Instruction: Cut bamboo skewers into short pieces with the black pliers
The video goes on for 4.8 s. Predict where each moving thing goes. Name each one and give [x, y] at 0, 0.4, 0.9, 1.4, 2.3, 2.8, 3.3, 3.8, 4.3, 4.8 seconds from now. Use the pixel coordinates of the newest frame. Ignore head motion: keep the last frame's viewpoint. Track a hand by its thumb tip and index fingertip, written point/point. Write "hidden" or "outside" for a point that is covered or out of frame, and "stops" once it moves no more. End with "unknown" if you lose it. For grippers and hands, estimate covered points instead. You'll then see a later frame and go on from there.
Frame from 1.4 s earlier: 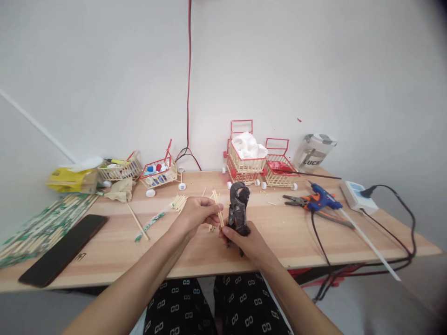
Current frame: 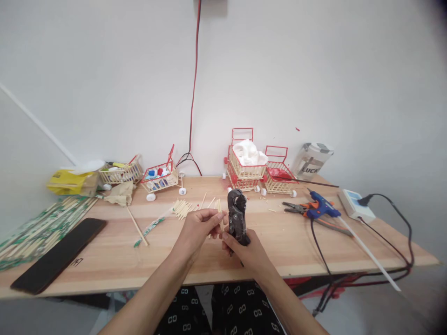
black pliers: [237, 221] [244, 217] [241, 224] [240, 227] [234, 231] [226, 221] [225, 226] [227, 226] stops
small bunch of bamboo skewers: [221, 221] [214, 218] [213, 232] [211, 236] [208, 240] [198, 235] [201, 239] [205, 238] stops
left hand: [226, 214]/[225, 224] [220, 217]/[218, 227] [221, 226]/[220, 236] [218, 230]/[217, 242] [213, 233]/[212, 244] [202, 230]/[203, 240] [207, 233]/[209, 237] [212, 231]/[212, 234] stops
right hand: [223, 233]/[223, 240] [239, 222]/[235, 230] [244, 234]/[247, 244] [238, 235]/[254, 249] [230, 239]/[248, 249] [225, 226]/[236, 243] [225, 233]/[237, 247] [227, 231]/[240, 247] [231, 231]/[240, 250] [231, 234]/[245, 246]

